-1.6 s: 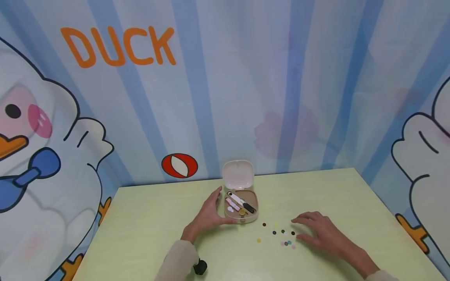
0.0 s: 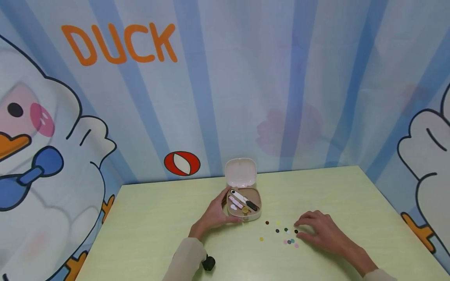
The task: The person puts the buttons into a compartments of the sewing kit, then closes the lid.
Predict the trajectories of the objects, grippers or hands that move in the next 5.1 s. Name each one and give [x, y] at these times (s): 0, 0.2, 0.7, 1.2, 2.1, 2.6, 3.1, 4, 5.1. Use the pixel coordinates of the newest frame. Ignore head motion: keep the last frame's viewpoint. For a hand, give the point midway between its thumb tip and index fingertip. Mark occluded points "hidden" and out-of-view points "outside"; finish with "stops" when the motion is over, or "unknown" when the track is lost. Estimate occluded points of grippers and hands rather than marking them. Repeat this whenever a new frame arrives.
cream button: [293, 225] [293, 225] [295, 227] [294, 220] [259, 200] stops
right hand: [289, 223] [289, 221] [290, 223] [287, 215] [255, 196] [253, 196] [256, 194] [287, 217] [289, 226]

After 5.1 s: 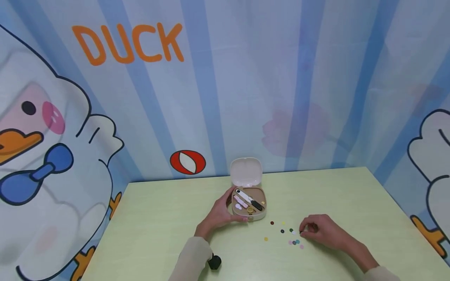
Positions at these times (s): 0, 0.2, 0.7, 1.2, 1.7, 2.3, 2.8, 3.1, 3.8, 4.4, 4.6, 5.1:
black button: [301, 233] [301, 232] [301, 231] [291, 218] [275, 208] [266, 198] stops
right hand: [294, 226] [294, 226] [295, 224] [285, 213] [270, 202] [261, 195] [259, 194] [259, 194] [260, 191] [275, 198] [282, 205] [291, 218]

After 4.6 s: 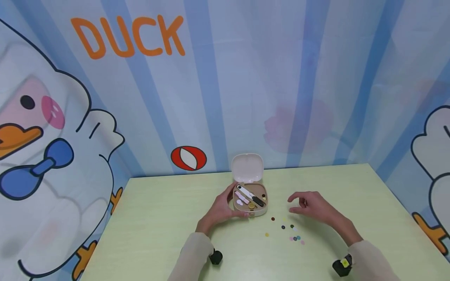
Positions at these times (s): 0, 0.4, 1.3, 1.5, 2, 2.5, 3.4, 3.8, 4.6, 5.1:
white button: [297, 228] [297, 228] [295, 228] [295, 229] [293, 226] [286, 207] [264, 194] [260, 193] stops
right hand: [283, 201] [292, 214] [287, 222] [287, 222] [287, 219] [281, 203] [259, 191] [256, 190] [255, 189] [264, 183]

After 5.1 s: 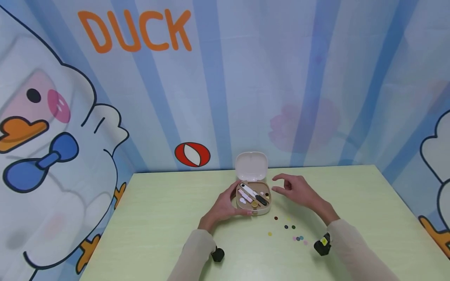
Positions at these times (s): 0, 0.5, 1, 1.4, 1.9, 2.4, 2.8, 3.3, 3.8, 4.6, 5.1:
dark green button: [293, 227] [293, 227] [293, 227] [293, 227] [294, 228] [294, 224] [287, 209] [274, 198] [269, 190] stops
right hand: [268, 182] [283, 200] [290, 214] [288, 221] [288, 222] [288, 218] [282, 205] [269, 194] [264, 187] [262, 187] [262, 183]

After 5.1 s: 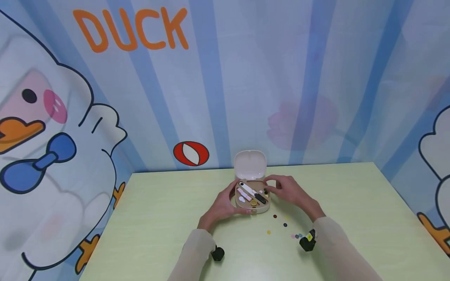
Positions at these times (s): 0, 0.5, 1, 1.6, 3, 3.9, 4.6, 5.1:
pale yellow button: [286, 217] [286, 217] [286, 217] [286, 218] [282, 205] [265, 187] stops
right hand: [261, 181] [274, 193] [282, 208] [281, 213] [277, 201] [261, 184] [258, 184] [262, 182]

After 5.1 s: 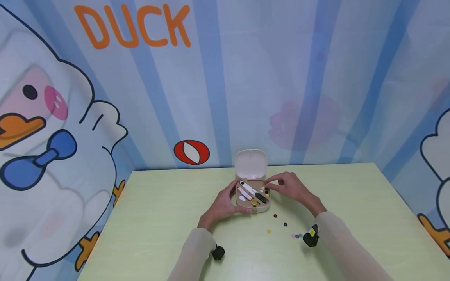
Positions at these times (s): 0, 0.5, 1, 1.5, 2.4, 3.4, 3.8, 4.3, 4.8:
dark red button: [275, 215] [275, 215] [275, 215] [274, 215] [278, 208] [263, 187] [259, 187] stops
right hand: [262, 181] [273, 188] [272, 206] [270, 210] [274, 203] [259, 183] [255, 184] [254, 182] [260, 182]

